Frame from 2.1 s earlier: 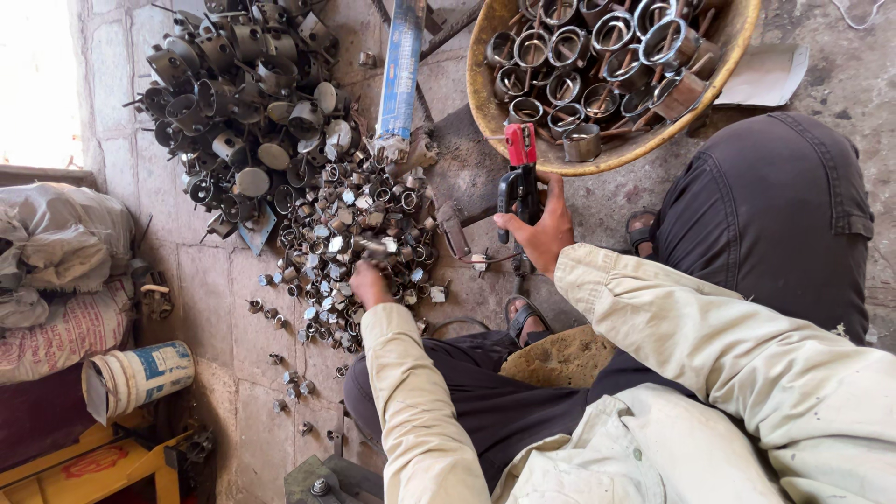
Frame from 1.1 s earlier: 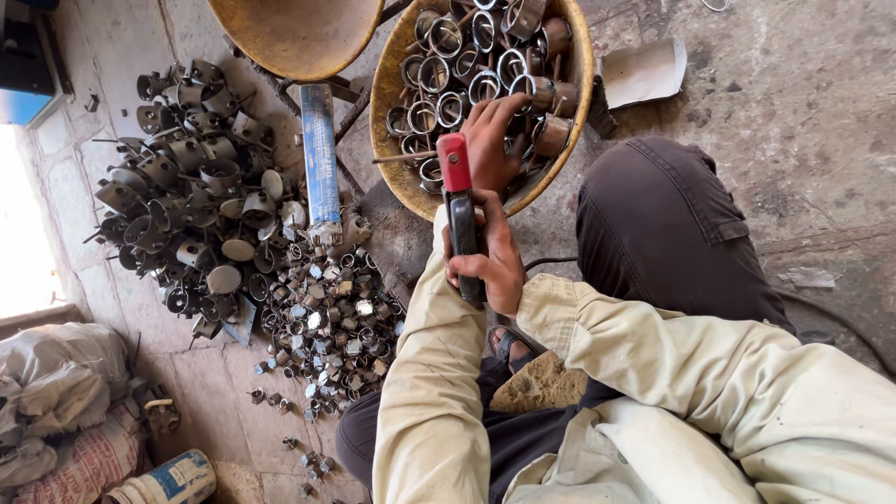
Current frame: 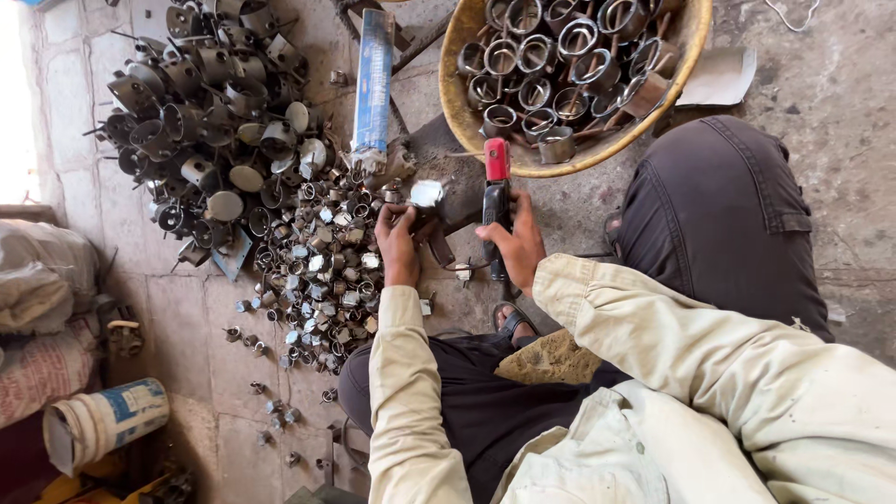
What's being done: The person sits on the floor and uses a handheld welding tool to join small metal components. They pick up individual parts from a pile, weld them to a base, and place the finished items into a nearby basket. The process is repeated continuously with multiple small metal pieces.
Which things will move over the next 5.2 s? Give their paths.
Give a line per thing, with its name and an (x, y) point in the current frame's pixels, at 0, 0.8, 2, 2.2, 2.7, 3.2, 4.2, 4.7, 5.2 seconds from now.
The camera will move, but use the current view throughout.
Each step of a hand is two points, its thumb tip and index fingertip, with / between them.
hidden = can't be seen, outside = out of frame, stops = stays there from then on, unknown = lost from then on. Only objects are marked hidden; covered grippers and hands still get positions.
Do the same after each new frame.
red and black welding electrode holder: (497, 193) (484, 198) (471, 200) stops
left hand: (409, 208)/(407, 211) (422, 201)/(419, 196) (413, 207)/(411, 203) stops
right hand: (481, 227)/(499, 196) (462, 238)/(496, 194) (453, 247)/(486, 200) stops

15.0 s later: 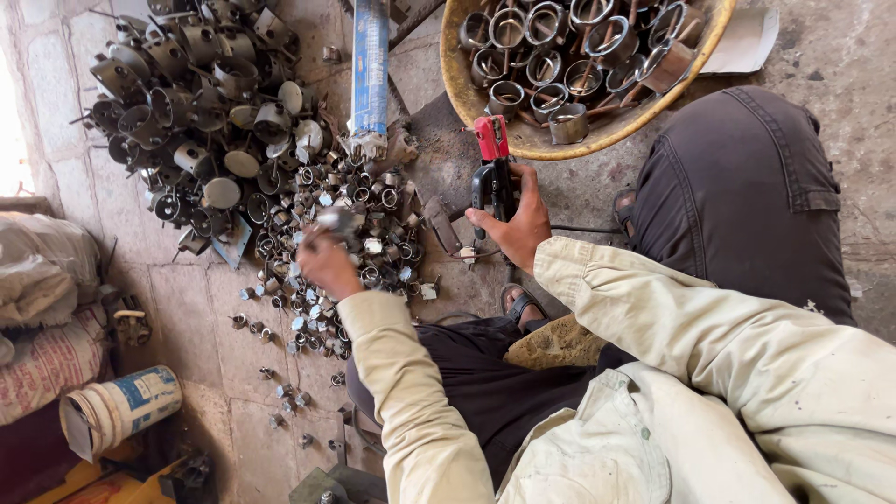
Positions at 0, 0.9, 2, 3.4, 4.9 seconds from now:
red and black welding electrode holder: (494, 168) (576, 95) (487, 179) (477, 178) (476, 185)
left hand: (313, 230)/(319, 229) (528, 61)/(543, 44) (419, 195)/(413, 189) (417, 202)/(411, 184) (421, 201)/(418, 189)
right hand: (472, 214)/(506, 170) (548, 143)/(581, 89) (471, 217)/(502, 179) (460, 226)/(489, 181) (459, 227)/(485, 181)

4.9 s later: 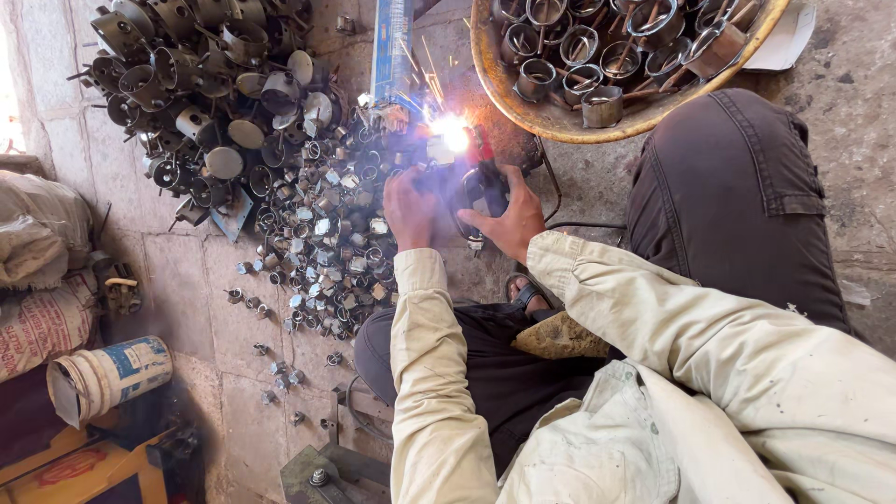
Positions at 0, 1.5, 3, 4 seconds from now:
right hand: (463, 215)/(493, 170) (462, 215)/(494, 171) (463, 214)/(492, 166) (481, 203)/(507, 166)

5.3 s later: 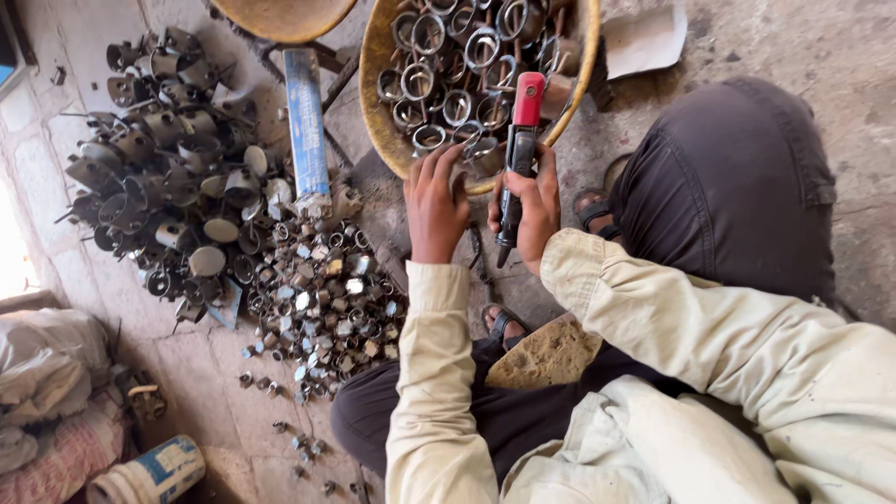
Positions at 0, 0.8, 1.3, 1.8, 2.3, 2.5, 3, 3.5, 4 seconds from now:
red and black welding electrode holder: (519, 151) (526, 142) (525, 147) (476, 186) (430, 223) (426, 224) (418, 223) (411, 225) (409, 229)
metal cylinder fitting with plate and rod: (480, 154) (485, 148) (461, 154) (374, 229) (379, 214) stops
left hand: (457, 182)/(457, 148) (475, 176)/(489, 134) (447, 174)/(441, 151) (365, 245)/(359, 242) (375, 244)/(368, 229) (373, 249)/(369, 224) (374, 247)/(371, 237) (377, 249)/(369, 237) (375, 247)/(376, 245)
right hand: (511, 179)/(517, 146) (515, 174)/(524, 137) (513, 178)/(521, 146) (469, 220)/(477, 186) (420, 266)/(438, 223) (419, 268)/(438, 224) (413, 270)/(436, 215) (406, 271)/(426, 214) (404, 271)/(420, 215)

